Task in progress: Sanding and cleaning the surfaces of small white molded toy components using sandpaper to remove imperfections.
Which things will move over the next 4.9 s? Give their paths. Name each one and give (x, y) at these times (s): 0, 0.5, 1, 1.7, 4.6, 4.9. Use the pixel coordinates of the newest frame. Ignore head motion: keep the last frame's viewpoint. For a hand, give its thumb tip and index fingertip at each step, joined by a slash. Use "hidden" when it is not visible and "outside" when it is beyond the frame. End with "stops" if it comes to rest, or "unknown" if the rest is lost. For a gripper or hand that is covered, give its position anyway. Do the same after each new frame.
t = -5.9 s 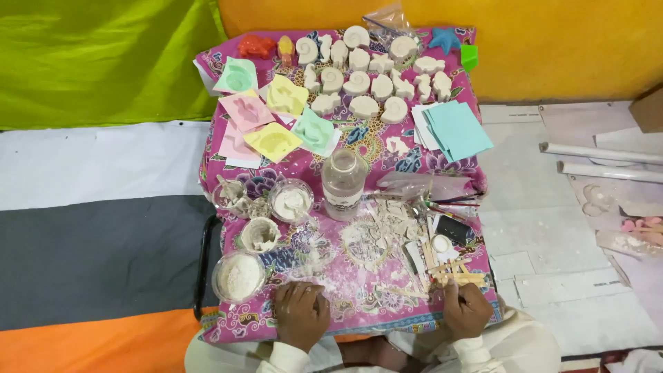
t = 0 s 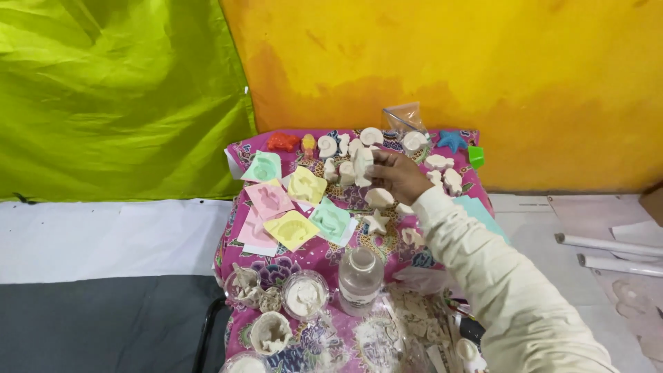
white plaster fish casting: (363, 166) (415, 246) (430, 293) (419, 335) hidden hidden
white plaster turtle-like casting: (453, 181) (453, 181) (453, 181) (453, 181) (474, 215) (447, 290)
right hand: (371, 170)/(364, 156) (437, 255)/(420, 234) (432, 285)/(413, 275) (405, 348)/(405, 315) (480, 227)/(480, 210) (447, 305)/(456, 311)

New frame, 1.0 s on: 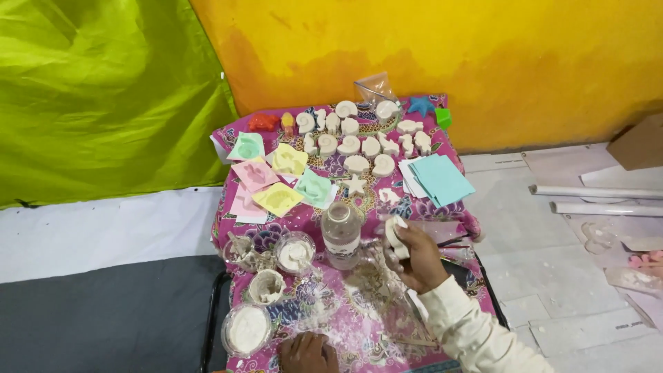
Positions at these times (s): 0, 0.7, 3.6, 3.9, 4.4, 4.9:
white plaster fish casting: (397, 236) (394, 278) hidden hidden hidden hidden
white plaster turtle-like casting: (423, 142) (423, 142) (428, 164) (406, 225) (390, 184) (374, 131)
right hand: (398, 229)/(382, 223) (382, 290)/(382, 264) (434, 175)/(435, 161) (406, 238)/(411, 239) (392, 193)/(401, 181) (382, 131)/(380, 130)

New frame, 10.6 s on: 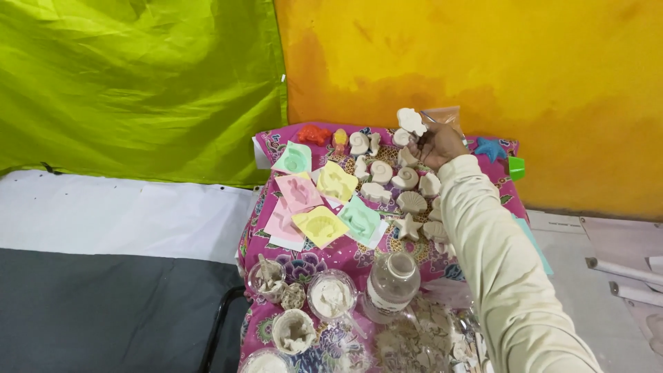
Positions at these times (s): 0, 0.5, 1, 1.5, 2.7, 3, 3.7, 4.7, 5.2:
white ribbed plaster fish casting: (411, 121) (404, 115) (454, 181) outside outside outside outside outside outside
right hand: (425, 116)/(417, 126) (416, 124)/(419, 114) (473, 208)/(481, 185) outside outside outside outside outside outside

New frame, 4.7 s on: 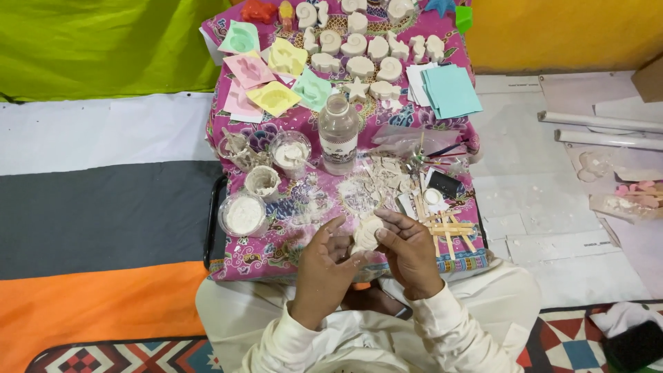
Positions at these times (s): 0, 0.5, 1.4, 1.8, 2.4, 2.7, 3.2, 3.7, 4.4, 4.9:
left hand: (364, 260)/(346, 219) (365, 265)/(342, 212) (358, 257)/(352, 230) (355, 253)/(349, 232) (354, 260)/(343, 222) (352, 261)/(350, 228) (356, 256)/(352, 225) (354, 258)/(355, 230) (357, 262)/(356, 224) (355, 263)/(358, 233)
right hand: (381, 235)/(378, 213) (381, 244)/(379, 219) (369, 251)/(371, 225) (377, 239)/(369, 224) (372, 248)/(372, 216) (377, 233)/(371, 218) (365, 241)/(371, 215) (375, 250)/(379, 219) (369, 263)/(366, 229) (370, 261)/(376, 227)

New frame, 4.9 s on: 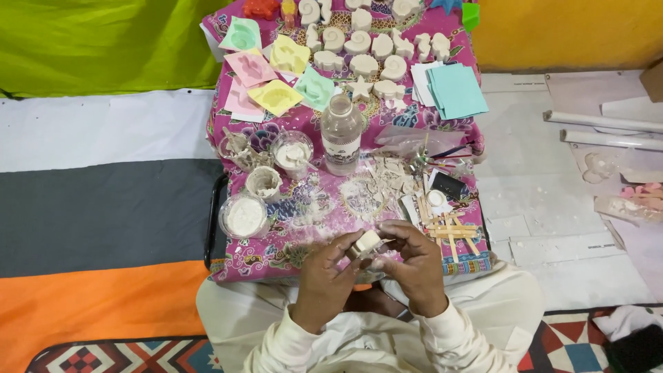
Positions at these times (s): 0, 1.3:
white ribbed plaster fish casting: (366, 245) (343, 223)
left hand: (359, 266)/(362, 235) (350, 239)/(338, 206)
right hand: (375, 264)/(380, 229) (351, 241)/(342, 205)

